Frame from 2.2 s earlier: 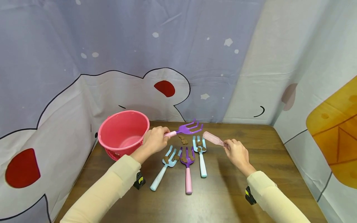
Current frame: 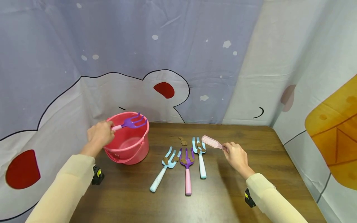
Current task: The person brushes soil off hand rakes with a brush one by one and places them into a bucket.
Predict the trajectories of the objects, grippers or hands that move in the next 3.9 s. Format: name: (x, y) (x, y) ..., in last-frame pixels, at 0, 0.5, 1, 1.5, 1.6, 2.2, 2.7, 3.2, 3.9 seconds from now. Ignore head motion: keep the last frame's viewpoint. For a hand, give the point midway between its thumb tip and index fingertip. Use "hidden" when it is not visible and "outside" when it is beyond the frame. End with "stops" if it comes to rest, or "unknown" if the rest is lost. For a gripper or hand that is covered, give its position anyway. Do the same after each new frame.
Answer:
purple hand rake with pink handle: (123, 126) (121, 129) (123, 133) (122, 137) (123, 138) (121, 146) stops
left hand: (115, 129) (113, 131) (115, 134) (115, 137) (115, 137) (115, 135) (123, 132) (138, 130) (156, 136)

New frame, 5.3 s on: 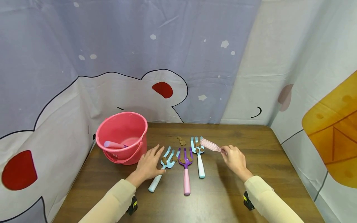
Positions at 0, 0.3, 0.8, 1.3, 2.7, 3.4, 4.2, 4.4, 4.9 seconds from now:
light blue hand rake: (164, 168) (164, 168) (164, 168) (163, 168) (158, 165) (161, 160) (171, 157) (173, 155) (175, 152)
pink brush: (213, 146) (212, 146) (212, 147) (212, 147) (213, 148) (208, 148) (197, 148) (193, 149) (189, 151)
left hand: (165, 158) (164, 163) (160, 171) (159, 174) (152, 171) (156, 165) (166, 161) (167, 160) (169, 157)
right hand: (221, 151) (221, 151) (221, 152) (221, 152) (221, 152) (217, 152) (206, 152) (203, 152) (200, 154)

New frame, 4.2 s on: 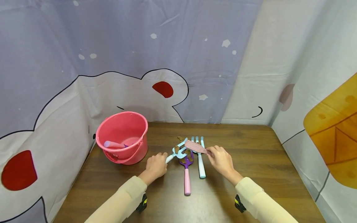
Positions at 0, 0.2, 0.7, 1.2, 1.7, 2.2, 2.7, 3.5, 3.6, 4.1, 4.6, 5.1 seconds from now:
light blue hand rake: (172, 157) (174, 155) (176, 153) (176, 152) (174, 153) (173, 152) (171, 151) (166, 148) (166, 148) (174, 150) (180, 153) (178, 153)
pink brush: (197, 148) (194, 149) (190, 151) (191, 151) (199, 148) (199, 148) (199, 147) (203, 146) (201, 146) (190, 146) stops
left hand: (166, 161) (168, 160) (169, 157) (169, 157) (167, 157) (167, 156) (165, 155) (160, 154) (161, 154) (168, 156) (174, 158) (172, 158)
right hand: (207, 152) (204, 152) (200, 154) (202, 153) (207, 151) (209, 151) (208, 150) (211, 149) (210, 150) (200, 149) stops

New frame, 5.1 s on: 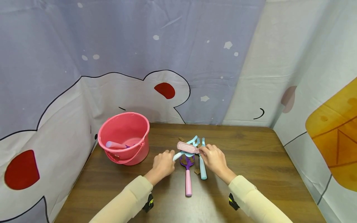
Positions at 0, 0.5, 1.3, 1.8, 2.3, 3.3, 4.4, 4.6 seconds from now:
light blue hand rake: (180, 154) (176, 154) stops
pink brush: (190, 149) (196, 146) (198, 144) (186, 147) (188, 148) (199, 144) (210, 138) (210, 138)
right hand: (200, 151) (206, 149) (207, 147) (197, 150) (198, 151) (208, 146) (218, 144) (218, 145)

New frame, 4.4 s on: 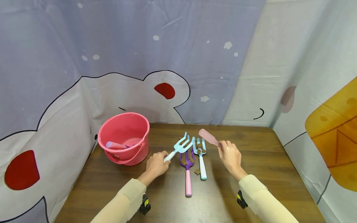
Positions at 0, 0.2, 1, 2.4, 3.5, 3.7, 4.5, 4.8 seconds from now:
light blue hand rake: (174, 153) (174, 153) (179, 151) (182, 151) (185, 152) (185, 153) (185, 154) (183, 150)
pink brush: (210, 138) (210, 138) (207, 138) (190, 144) (197, 139) (199, 138) (205, 137) (195, 143)
left hand: (169, 157) (170, 158) (178, 159) (181, 156) (183, 159) (184, 159) (184, 160) (182, 157)
right hand: (218, 144) (218, 145) (214, 145) (199, 149) (204, 146) (206, 145) (211, 144) (202, 148)

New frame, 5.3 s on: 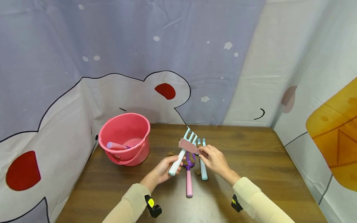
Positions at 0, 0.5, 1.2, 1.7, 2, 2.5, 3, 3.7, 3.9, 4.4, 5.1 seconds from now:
light blue hand rake: (183, 152) (184, 152) (184, 154) (183, 153) (181, 150) (179, 148) (178, 147) (169, 141) (166, 139) (159, 132) (140, 127)
pink brush: (190, 147) (194, 145) (202, 139) (207, 138) (208, 140) (208, 140) (207, 141) (208, 143) (208, 143) (208, 143) (209, 146)
left hand: (182, 157) (182, 159) (182, 160) (181, 159) (179, 156) (176, 155) (173, 153) (163, 145) (161, 142) (152, 135) (134, 131)
right hand: (199, 152) (201, 150) (208, 146) (213, 146) (215, 147) (215, 148) (215, 148) (215, 149) (216, 150) (216, 150) (217, 152)

